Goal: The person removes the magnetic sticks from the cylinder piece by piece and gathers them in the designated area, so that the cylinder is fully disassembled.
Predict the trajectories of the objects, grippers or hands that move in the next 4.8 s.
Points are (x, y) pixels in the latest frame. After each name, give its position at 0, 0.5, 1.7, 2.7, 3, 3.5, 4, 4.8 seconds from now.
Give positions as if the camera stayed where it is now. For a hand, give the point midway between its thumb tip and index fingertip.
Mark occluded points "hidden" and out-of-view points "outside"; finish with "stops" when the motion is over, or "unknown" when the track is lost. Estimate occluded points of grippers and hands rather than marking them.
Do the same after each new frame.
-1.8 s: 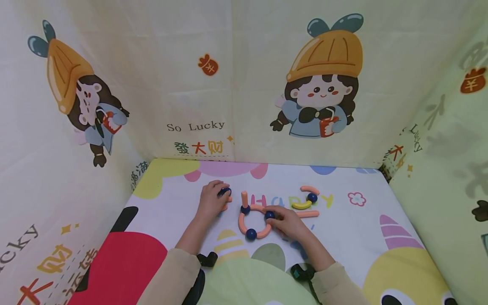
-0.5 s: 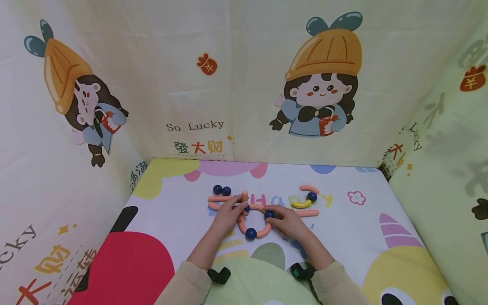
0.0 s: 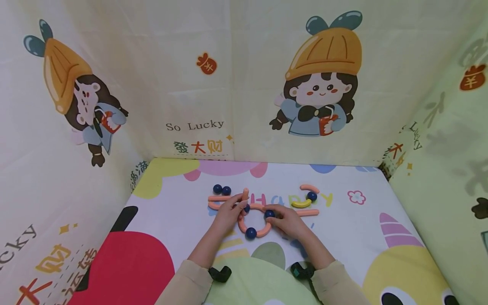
straight pink magnetic stick: (246, 196) (243, 198) (222, 212) stops
left hand: (246, 199) (243, 201) (223, 212) (218, 212) (217, 213) (228, 216) (245, 233) (250, 237)

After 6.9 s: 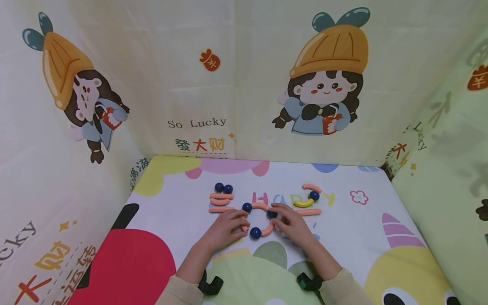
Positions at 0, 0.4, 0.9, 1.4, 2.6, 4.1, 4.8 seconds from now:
curved pink magnetic stick: (244, 225) (244, 225) (243, 225) (242, 225) (221, 218) hidden hidden
left hand: (247, 233) (247, 233) (247, 233) (245, 231) (221, 219) (231, 213) (250, 210)

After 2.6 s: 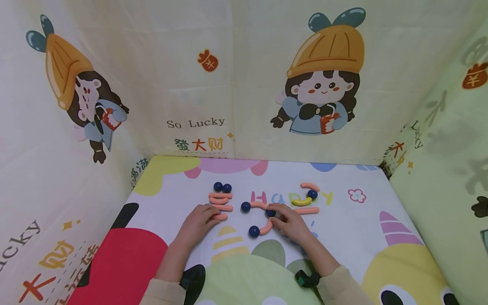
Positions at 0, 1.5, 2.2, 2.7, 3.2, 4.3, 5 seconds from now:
dark blue magnetic ball: (246, 207) (246, 207) (245, 207) (246, 207) (244, 207) (211, 182) (208, 186)
left hand: (220, 218) (230, 211) (248, 209) (249, 208) (247, 209) (211, 182) (208, 185)

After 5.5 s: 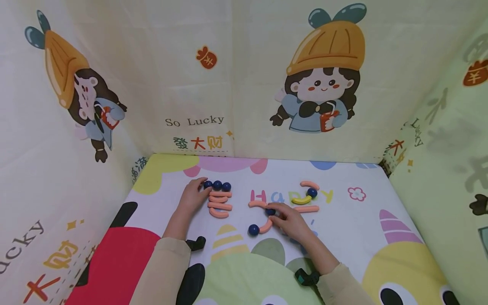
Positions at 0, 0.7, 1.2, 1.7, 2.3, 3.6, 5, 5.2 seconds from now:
dark blue magnetic ball: (253, 230) (253, 230) (253, 230) (254, 229) (253, 231) (249, 221) (210, 176) (210, 175)
left hand: (207, 184) (216, 190) (251, 221) (259, 230) (258, 234) (252, 223) (209, 174) (209, 174)

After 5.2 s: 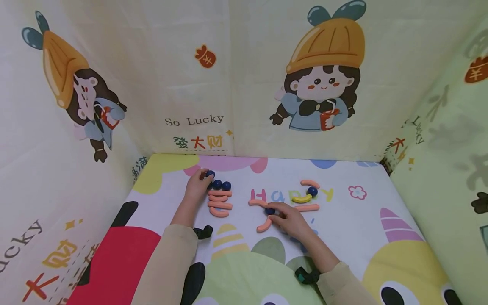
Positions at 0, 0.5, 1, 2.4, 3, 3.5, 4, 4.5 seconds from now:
left hand: (208, 173) (210, 176) (210, 176) (258, 213) (254, 203) (256, 203) (256, 204) (252, 200)

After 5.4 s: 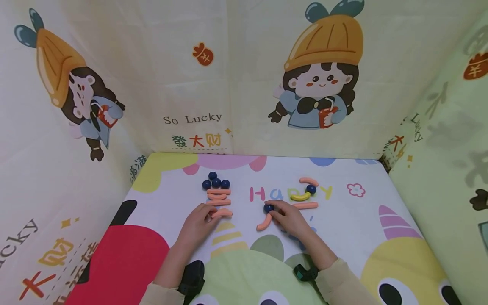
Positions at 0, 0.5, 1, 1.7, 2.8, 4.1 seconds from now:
left hand: (219, 218) (218, 221) (217, 220) (215, 218) (263, 231) (264, 231)

